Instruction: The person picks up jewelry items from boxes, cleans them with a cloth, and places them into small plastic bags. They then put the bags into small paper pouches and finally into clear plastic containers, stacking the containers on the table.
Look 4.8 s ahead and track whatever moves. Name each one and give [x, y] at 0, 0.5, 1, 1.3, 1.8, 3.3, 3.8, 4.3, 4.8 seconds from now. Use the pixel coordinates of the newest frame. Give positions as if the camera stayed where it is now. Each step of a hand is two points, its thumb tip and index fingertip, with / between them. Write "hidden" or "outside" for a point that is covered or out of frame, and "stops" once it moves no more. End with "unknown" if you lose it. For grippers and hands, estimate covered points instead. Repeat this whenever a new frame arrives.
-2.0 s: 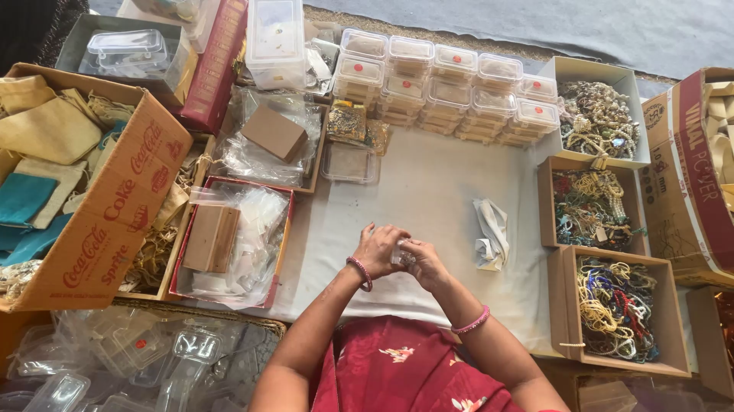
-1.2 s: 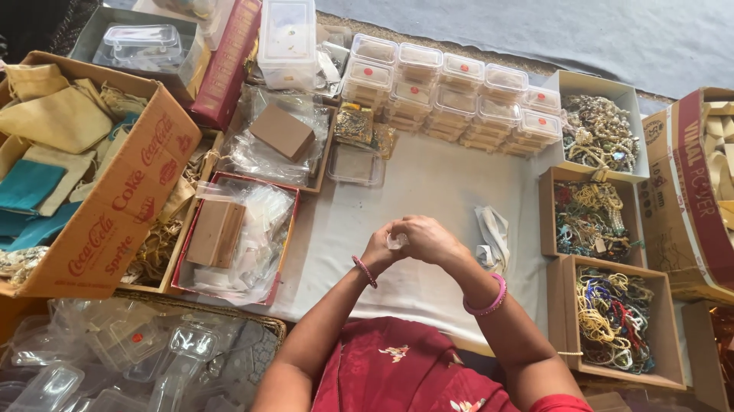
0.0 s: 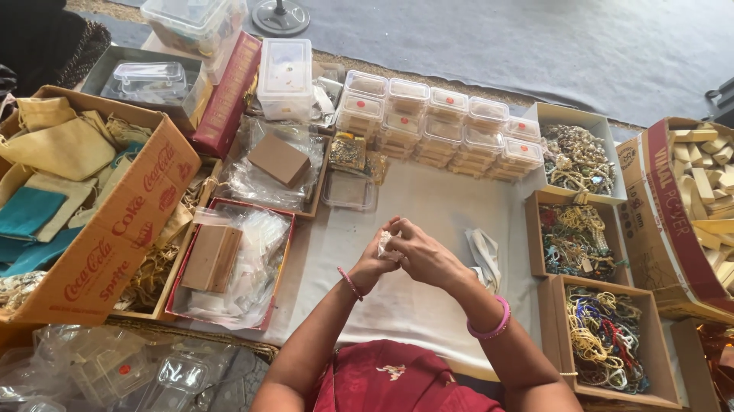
small clear plastic bag with jewelry: [388, 245] [391, 250] [390, 248] [385, 241] [387, 267] [384, 266] [414, 255] stops
left hand: [397, 264]/[400, 218] [406, 266]/[405, 249] [403, 254]/[396, 235] [403, 254]/[387, 224] [392, 256]/[365, 231] [377, 251]/[382, 246] [38, 224]/[18, 218] [25, 289]/[10, 279] [6, 227]/outside
right hand: [395, 259]/[388, 250] [412, 259]/[399, 250] [411, 243]/[396, 239] [416, 255]/[408, 233] [422, 259]/[432, 244] [384, 277]/[380, 245] [418, 259]/[416, 255] [423, 263]/[418, 255] [421, 267]/[417, 259]

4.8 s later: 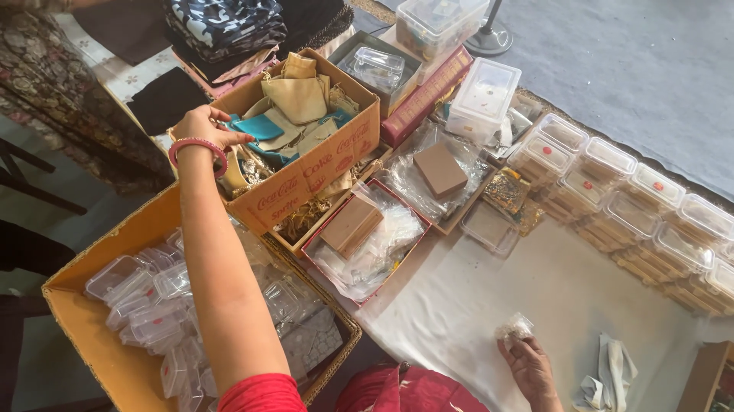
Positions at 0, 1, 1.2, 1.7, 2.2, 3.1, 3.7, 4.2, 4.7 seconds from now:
small clear plastic bag with jewelry: [516, 327] [517, 343] [513, 343] [513, 344] [482, 321] hidden hidden hidden hidden
beige drawstring pouch: hidden [474, 287] [472, 298] [487, 289] [484, 289] [488, 279] [486, 275] [486, 272] [488, 281]
left hand: [252, 139]/[227, 127] [483, 311]/[480, 282] [462, 275]/[451, 251] [476, 317]/[477, 315] [468, 318]/[480, 310] [474, 312]/[491, 304] [481, 316]/[496, 305] [482, 312]/[497, 300] [461, 297]/[469, 288]
right hand: [518, 341]/[517, 330] [517, 353]/[519, 342] [513, 354]/[513, 343] [514, 358]/[515, 349] [482, 333]/[484, 317] [478, 327]/[483, 313] [473, 315]/[479, 299] [470, 307]/[477, 285] [511, 314]/[512, 302]

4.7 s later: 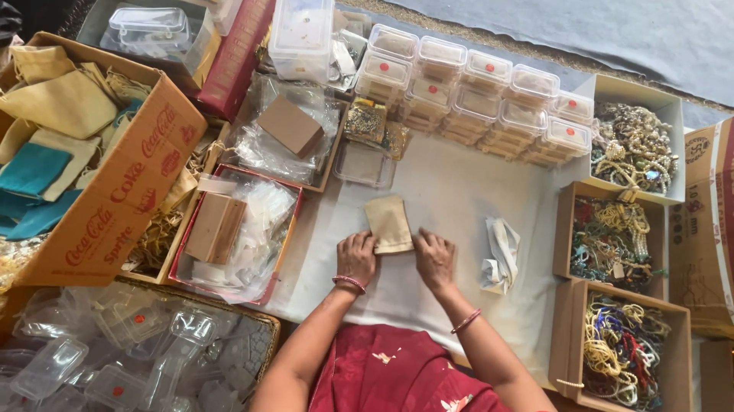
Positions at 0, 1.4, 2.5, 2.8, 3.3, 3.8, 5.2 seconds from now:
beige drawstring pouch: [389, 223] [387, 222] [396, 255] [398, 257] [389, 252] [409, 225] [423, 241]
left hand: [370, 250]/[375, 238] [380, 247]/[382, 229] [384, 251]/[394, 235] [385, 261]/[392, 247] [379, 257]/[385, 239] [163, 317]/[134, 330] [159, 305]/[121, 331]
right hand: [419, 244]/[416, 233] [403, 252]/[393, 242] [404, 251]/[407, 245] [402, 266]/[407, 256] [396, 260]/[395, 251] [417, 222]/[407, 218] [432, 238]/[424, 236]

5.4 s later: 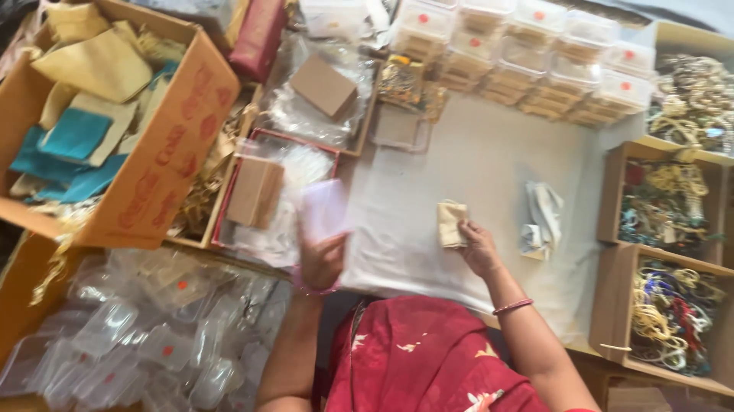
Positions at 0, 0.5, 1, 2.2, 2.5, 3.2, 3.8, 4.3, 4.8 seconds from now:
beige drawstring pouch: [452, 224] [443, 254] [440, 260] [434, 228] [432, 228] [431, 231] hidden hidden hidden
clear plastic container with hinged lid: [325, 211] [441, 219] [437, 220] [437, 220] [436, 222] [435, 226] [435, 231] [436, 232] [452, 236]
left hand: [347, 237]/[349, 232] [417, 241]/[447, 224] [424, 222]/[437, 196] [423, 255]/[420, 236] [416, 246]/[416, 227] [425, 254]/[414, 207] [422, 256]/[428, 220] [423, 239]/[435, 216] [446, 249]/[445, 205]
right hand: [462, 221]/[452, 218] [452, 258]/[446, 246] [445, 255]/[442, 248] [431, 252]/[435, 241] [426, 258]/[426, 241] [444, 225]/[468, 194] [438, 259]/[444, 234] [443, 243]/[445, 224] [461, 251]/[467, 232]

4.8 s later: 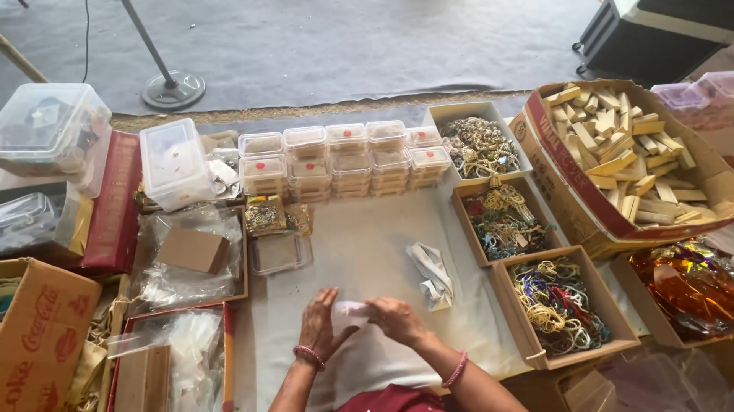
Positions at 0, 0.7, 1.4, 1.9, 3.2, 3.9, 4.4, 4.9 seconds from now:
clear plastic container with hinged lid: [351, 312] [439, 136] [436, 128] [412, 117] stops
left hand: [356, 327]/[333, 289] [345, 324]/[329, 298] [331, 311]/[328, 300] [326, 307]/[315, 293] [302, 309]/[295, 302] [300, 310]/[287, 303] [305, 307]/[292, 307] [302, 312]/[288, 313]
right hand: [369, 321]/[364, 302] [452, 140]/[448, 134] [439, 143]/[439, 130] [469, 219]/[468, 215] [558, 273]/[566, 266] [516, 290]/[550, 275] [607, 280]/[614, 279] [545, 305]/[550, 289]

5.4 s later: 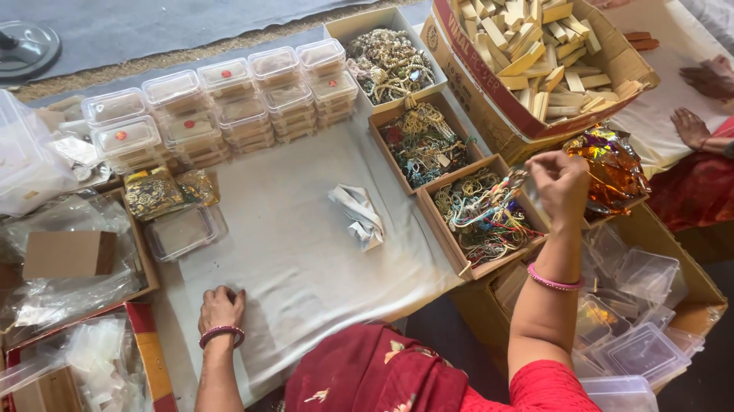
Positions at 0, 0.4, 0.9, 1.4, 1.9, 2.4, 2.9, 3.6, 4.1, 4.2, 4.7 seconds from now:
dark cord necklace with colorful beads: [512, 185] [486, 212] [510, 180] [279, 287] [259, 292] [280, 287] [265, 264] [278, 276] [276, 280] [275, 276] [265, 280]
white cleaning cloth: [358, 215] [358, 215] [358, 215] [358, 215] [358, 215] [358, 215] [358, 215] [356, 219] [275, 265] [301, 245] [260, 256]
left hand: [242, 291]/[230, 295] [247, 294]/[233, 296] [258, 296]/[244, 292] [230, 287]/[225, 286] [260, 297]/[235, 297] [274, 293]/[271, 275] [233, 271]/[235, 259] [256, 286]/[254, 280] stops
right hand: [535, 162]/[531, 159] [479, 203]/[489, 200] [517, 179]/[518, 180] [302, 255]/[301, 230] [292, 296]/[285, 287] [275, 308]/[274, 262] [325, 260]/[316, 254] [361, 213]/[346, 203] [289, 297]/[274, 276] [312, 275]/[299, 254] [276, 273]/[271, 268]

